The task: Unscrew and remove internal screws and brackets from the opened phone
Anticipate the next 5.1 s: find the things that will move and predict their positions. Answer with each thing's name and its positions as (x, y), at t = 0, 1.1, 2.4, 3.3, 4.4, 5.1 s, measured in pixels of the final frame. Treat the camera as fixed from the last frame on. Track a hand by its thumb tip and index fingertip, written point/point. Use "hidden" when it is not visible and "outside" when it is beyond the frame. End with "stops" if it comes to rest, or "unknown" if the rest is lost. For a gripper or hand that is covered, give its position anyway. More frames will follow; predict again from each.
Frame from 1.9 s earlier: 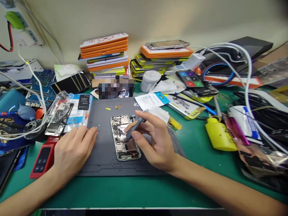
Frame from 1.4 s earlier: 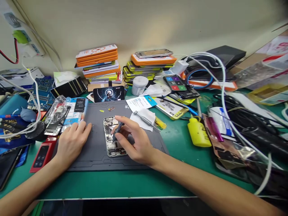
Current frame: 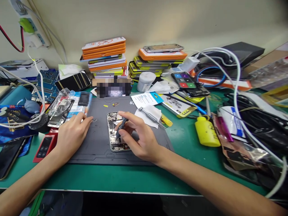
grey precision screwdriver: (121, 127) (121, 127) (126, 117) (125, 116) (127, 116) (127, 115)
left hand: (90, 121)/(91, 119) (100, 132)/(99, 134) (112, 139)/(112, 140) (111, 136)/(110, 136) (108, 138)/(111, 137) (110, 142)/(112, 140)
right hand: (121, 133)/(119, 114) (121, 135)/(119, 116) (126, 119)/(127, 102) (125, 118)/(126, 102) (128, 120)/(128, 102) (127, 121)/(131, 101)

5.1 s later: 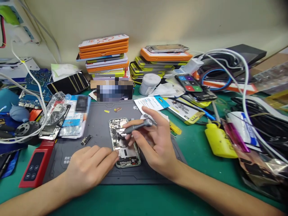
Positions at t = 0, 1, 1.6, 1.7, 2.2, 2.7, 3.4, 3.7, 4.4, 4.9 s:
grey precision screwdriver: (136, 127) (102, 132) (130, 133) (131, 132) (132, 133) (134, 133) (135, 136) (133, 135) stops
left hand: (115, 159)/(117, 156) (113, 163)/(107, 170) (116, 156)/(119, 145) (118, 160)/(121, 148) (114, 154)/(118, 159) (114, 152)/(119, 158) (116, 154)/(118, 157) (116, 154)/(121, 157) (117, 155)/(122, 157) (117, 153)/(121, 155)
right hand: (135, 134)/(141, 111) (110, 137)/(99, 141) (129, 134)/(132, 111) (128, 137)/(132, 113) (126, 141)/(133, 120) (129, 140)/(137, 118) (130, 142)/(138, 121) (129, 141)/(137, 119) stops

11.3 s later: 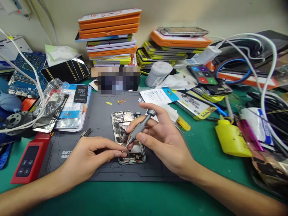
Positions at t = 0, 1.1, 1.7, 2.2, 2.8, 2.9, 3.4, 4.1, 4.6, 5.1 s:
grey precision screwdriver: (139, 128) (139, 128) (139, 128) (142, 126) (147, 121) (147, 121) (146, 121) (149, 122) (137, 134) (135, 136)
left hand: (121, 152)/(127, 153) (120, 153)/(127, 153) (119, 152)/(128, 153) (117, 148)/(124, 152) (112, 146)/(116, 143) (112, 147)/(117, 143) (112, 146)/(116, 144) (113, 148)/(115, 144) (115, 151)/(118, 146) (116, 149)/(117, 147)
right hand: (137, 132)/(140, 107) (137, 133)/(140, 108) (138, 133)/(140, 108) (141, 129)/(145, 105) (148, 120)/(156, 97) (147, 120)/(156, 97) (146, 120)/(152, 100) (142, 127)/(156, 104) (131, 142)/(139, 121) (132, 142)/(135, 123)

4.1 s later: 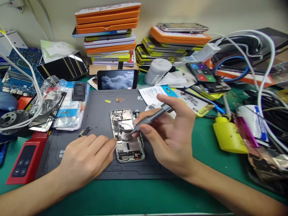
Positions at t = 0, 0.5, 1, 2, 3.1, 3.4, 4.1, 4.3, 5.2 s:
grey precision screwdriver: (148, 120) (136, 132) (134, 134) (128, 139) (128, 135) (128, 138) (130, 136) stops
right hand: (141, 125)/(156, 101) (130, 140)/(138, 119) (131, 141)/(134, 121) (138, 140)/(124, 128) (138, 135)/(124, 121) (140, 137)/(124, 126) (143, 135)/(125, 122) (142, 136)/(126, 124) (134, 137)/(125, 121)

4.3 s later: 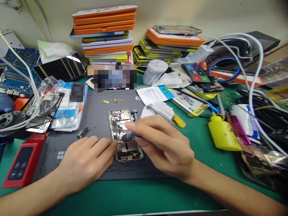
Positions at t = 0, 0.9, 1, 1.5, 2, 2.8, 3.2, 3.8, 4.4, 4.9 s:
grey precision screwdriver: (128, 137) (128, 135) (129, 136) (138, 134) (139, 122) (140, 126) (138, 128) (136, 127) stops
left hand: (114, 150)/(116, 145) (113, 150)/(116, 144) (113, 150)/(117, 145) (112, 152)/(113, 164) (120, 155)/(124, 155) (117, 152)/(127, 150) (117, 153)/(126, 150) (119, 154)/(127, 150) stops
right hand: (140, 136)/(124, 124) (132, 137)/(123, 121) (133, 138)/(124, 122) (136, 141)/(138, 118) (139, 120)/(141, 98) (138, 130)/(142, 105) (137, 132)/(141, 107) (136, 131)/(138, 108) (136, 130)/(135, 106) (135, 131)/(135, 107)

